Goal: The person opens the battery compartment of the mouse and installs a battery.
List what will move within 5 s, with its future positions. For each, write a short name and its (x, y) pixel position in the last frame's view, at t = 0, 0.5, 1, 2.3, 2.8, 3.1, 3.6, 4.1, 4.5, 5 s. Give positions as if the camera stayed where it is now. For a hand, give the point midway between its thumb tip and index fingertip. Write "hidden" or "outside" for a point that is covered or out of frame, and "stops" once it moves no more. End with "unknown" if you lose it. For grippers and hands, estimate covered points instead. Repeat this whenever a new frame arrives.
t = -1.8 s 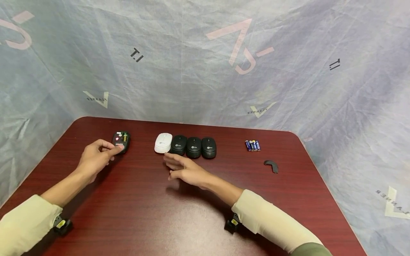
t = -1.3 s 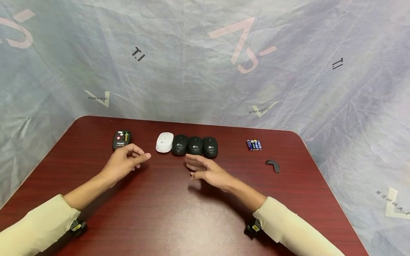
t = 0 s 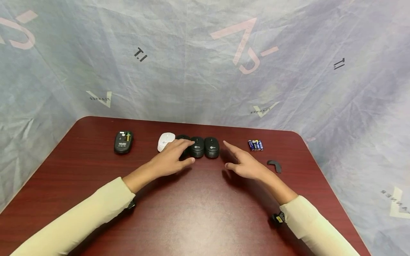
black wireless mouse: (212, 147) (212, 147) (213, 147) (220, 165) (220, 166) (219, 166) (218, 166) (218, 159) (215, 157) (211, 166)
left hand: (195, 151) (207, 151) (213, 154) (218, 172) (217, 167) (216, 167) (215, 167) (213, 161) (212, 157) (208, 159)
right hand: (225, 153) (218, 152) (217, 153) (228, 172) (227, 167) (225, 167) (224, 166) (224, 160) (221, 156) (217, 160)

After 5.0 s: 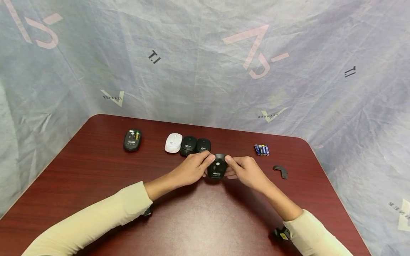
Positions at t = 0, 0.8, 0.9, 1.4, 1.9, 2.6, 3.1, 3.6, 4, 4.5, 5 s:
black wireless mouse: (217, 167) (214, 165) (214, 165) (213, 167) (213, 167) (211, 168) (209, 169) stops
black curved battery cover: (220, 157) (217, 152) (217, 152) (216, 154) (217, 153) (218, 152) (234, 156) (252, 173) (265, 176) stops
left hand: (215, 160) (213, 152) (213, 154) (213, 157) (213, 158) (211, 159) (209, 159) stops
right hand: (224, 162) (219, 158) (219, 158) (216, 160) (217, 158) (221, 154) (238, 157) (256, 173) (267, 177) stops

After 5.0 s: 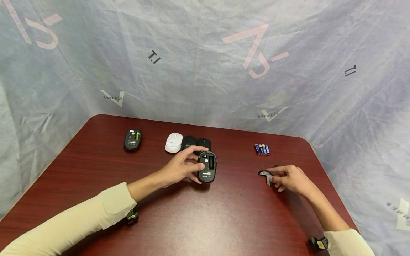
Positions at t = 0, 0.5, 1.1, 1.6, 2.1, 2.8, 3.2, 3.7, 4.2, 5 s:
blue AA battery: (268, 149) (268, 149) (268, 149) (268, 149) (268, 150) (271, 150) (272, 150) (275, 151) (272, 151) (253, 153)
right hand: (270, 176) (269, 172) (270, 160) (272, 152) (270, 147) (272, 148) (272, 149) (276, 148) (274, 147) (254, 150)

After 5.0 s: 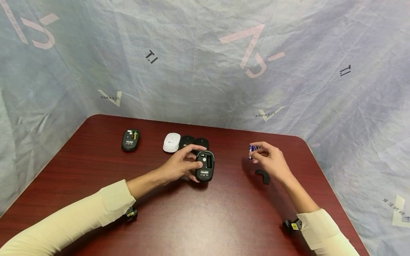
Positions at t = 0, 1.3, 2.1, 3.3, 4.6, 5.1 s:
black wireless mouse: (205, 166) (206, 167) (207, 167) (207, 167) (208, 169) (214, 175)
blue AA battery: (250, 152) (221, 152) (212, 159) (212, 162) (213, 164) (219, 171)
left hand: (205, 157) (206, 158) (207, 157) (208, 157) (208, 160) (213, 167)
right hand: (251, 150) (222, 149) (212, 156) (213, 155) (216, 160) (221, 167)

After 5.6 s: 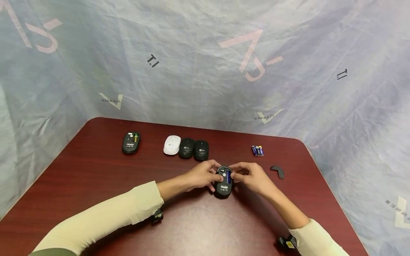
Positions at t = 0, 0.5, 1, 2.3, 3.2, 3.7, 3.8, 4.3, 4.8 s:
black wireless mouse: (224, 181) (233, 181) (243, 183) (246, 185) stops
blue AA battery: (229, 177) (238, 177) (248, 179) stops
black wireless mouse: (201, 150) (201, 150) (201, 150) (201, 150) (201, 150) (201, 150) (201, 150) (202, 150) (211, 151)
left hand: (224, 176) (234, 175) (244, 177) (226, 170) (205, 174) (203, 158) (202, 155) (202, 154) (211, 155)
right hand: (230, 173) (240, 172) (250, 175) (248, 167) (242, 166) (232, 161) (224, 160) (208, 158) (218, 158)

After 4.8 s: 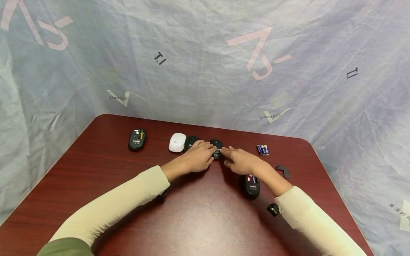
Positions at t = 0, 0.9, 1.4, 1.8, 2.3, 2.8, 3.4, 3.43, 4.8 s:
black wireless mouse: (217, 149) (231, 151) (231, 151) (231, 151) (231, 151) (231, 148) (227, 151) (227, 152) (211, 167)
left hand: (216, 153) (229, 154) (229, 151) (229, 151) (229, 150) (229, 147) (225, 150) (224, 150) (212, 154)
right hand: (223, 156) (238, 154) (238, 151) (237, 152) (237, 150) (237, 149) (234, 150) (234, 151) (215, 158)

